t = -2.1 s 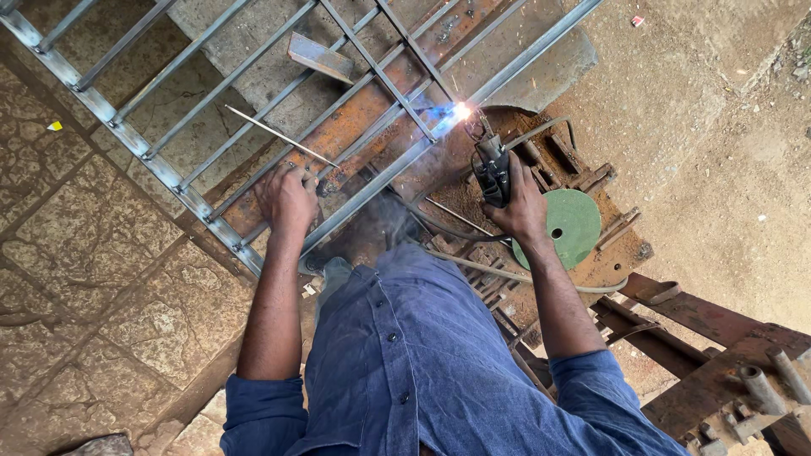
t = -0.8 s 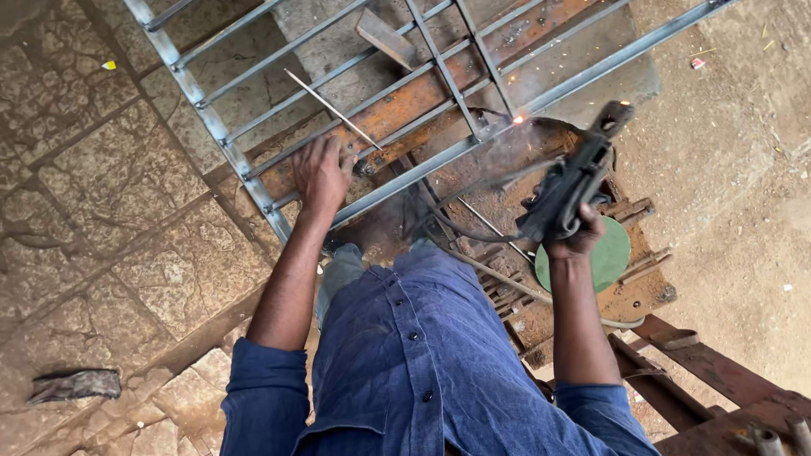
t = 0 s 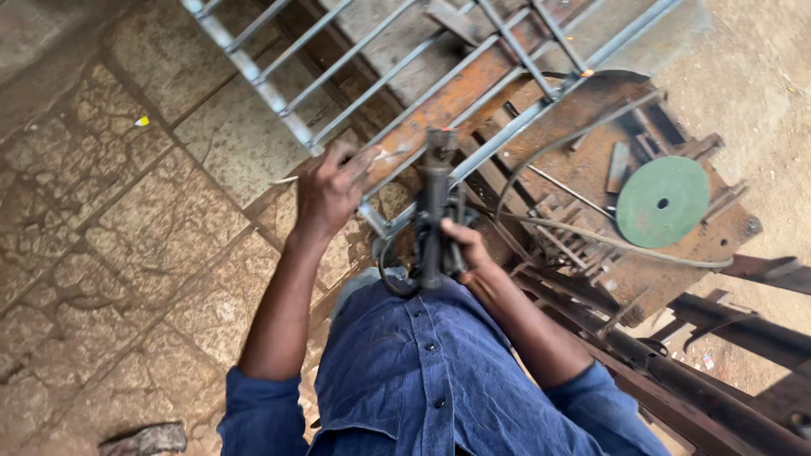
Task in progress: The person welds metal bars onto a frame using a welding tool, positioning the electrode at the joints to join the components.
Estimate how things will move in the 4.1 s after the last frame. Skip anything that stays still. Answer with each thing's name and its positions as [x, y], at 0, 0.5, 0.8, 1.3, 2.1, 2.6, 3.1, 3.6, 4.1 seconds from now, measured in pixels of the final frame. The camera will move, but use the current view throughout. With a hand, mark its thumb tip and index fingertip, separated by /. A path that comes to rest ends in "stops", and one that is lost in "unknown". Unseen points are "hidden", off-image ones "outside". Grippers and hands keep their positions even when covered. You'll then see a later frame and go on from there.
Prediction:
black welding electrode holder: [436, 213] [297, 266] [272, 270] [267, 269] [263, 259] [380, 244] [579, 310] [594, 245] [589, 234]
thin welding electrode rod: [333, 167] [120, 283] [111, 302] [120, 295] [116, 295] [304, 138] [627, 192] [613, 149] [605, 150]
left hand: [368, 169]/[375, 153] [163, 256]/[156, 247] [142, 279]/[141, 267] [139, 285]/[143, 263] [152, 285]/[155, 263] [187, 240]/[160, 225] [410, 197]/[405, 158] [438, 154]/[425, 115] [459, 153]/[430, 120]
right hand: [452, 223]/[429, 216] [304, 293]/[302, 281] [272, 294]/[279, 279] [266, 290]/[269, 276] [271, 296]/[284, 276] [397, 263]/[385, 253] [555, 338]/[558, 294] [552, 281]/[628, 246] [549, 269]/[624, 232]

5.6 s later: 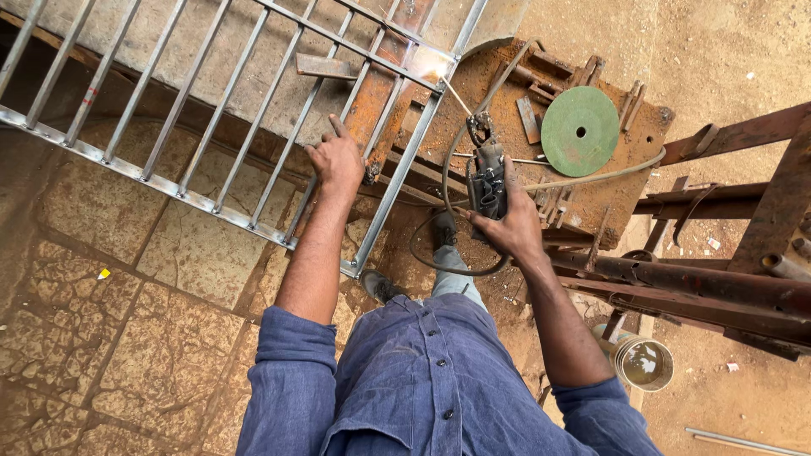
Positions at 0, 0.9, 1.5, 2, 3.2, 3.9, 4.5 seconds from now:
black welding electrode holder: [487, 172] [489, 194] [489, 194] [491, 191] [488, 188] [524, 192] [428, 203]
thin welding electrode rod: [457, 99] [460, 116] [460, 116] [460, 116] [460, 115] [507, 76] [440, 84]
left hand: [361, 160]/[330, 117] [359, 163]/[331, 143] [365, 163]/[332, 139] [368, 164]/[334, 142] [368, 162]/[336, 140] [363, 166]/[331, 140] [363, 169]/[332, 147]
right hand: [472, 220]/[512, 157] [476, 241]/[516, 178] [474, 240]/[516, 177] [476, 237]/[515, 176] [474, 236]/[513, 173] [508, 221]/[514, 189] [416, 229]/[459, 180]

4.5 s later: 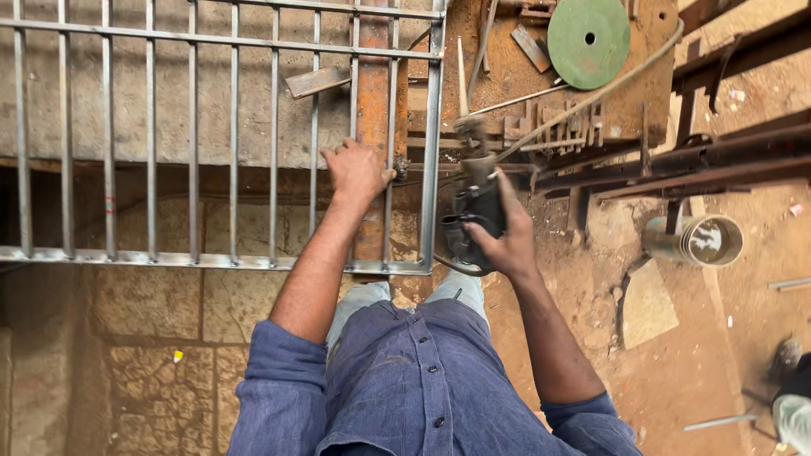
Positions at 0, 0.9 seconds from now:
black welding electrode holder: [476, 200] [415, 197]
thin welding electrode rod: [461, 77] [408, 109]
right hand: [469, 228]/[504, 170] [416, 231]/[435, 179]

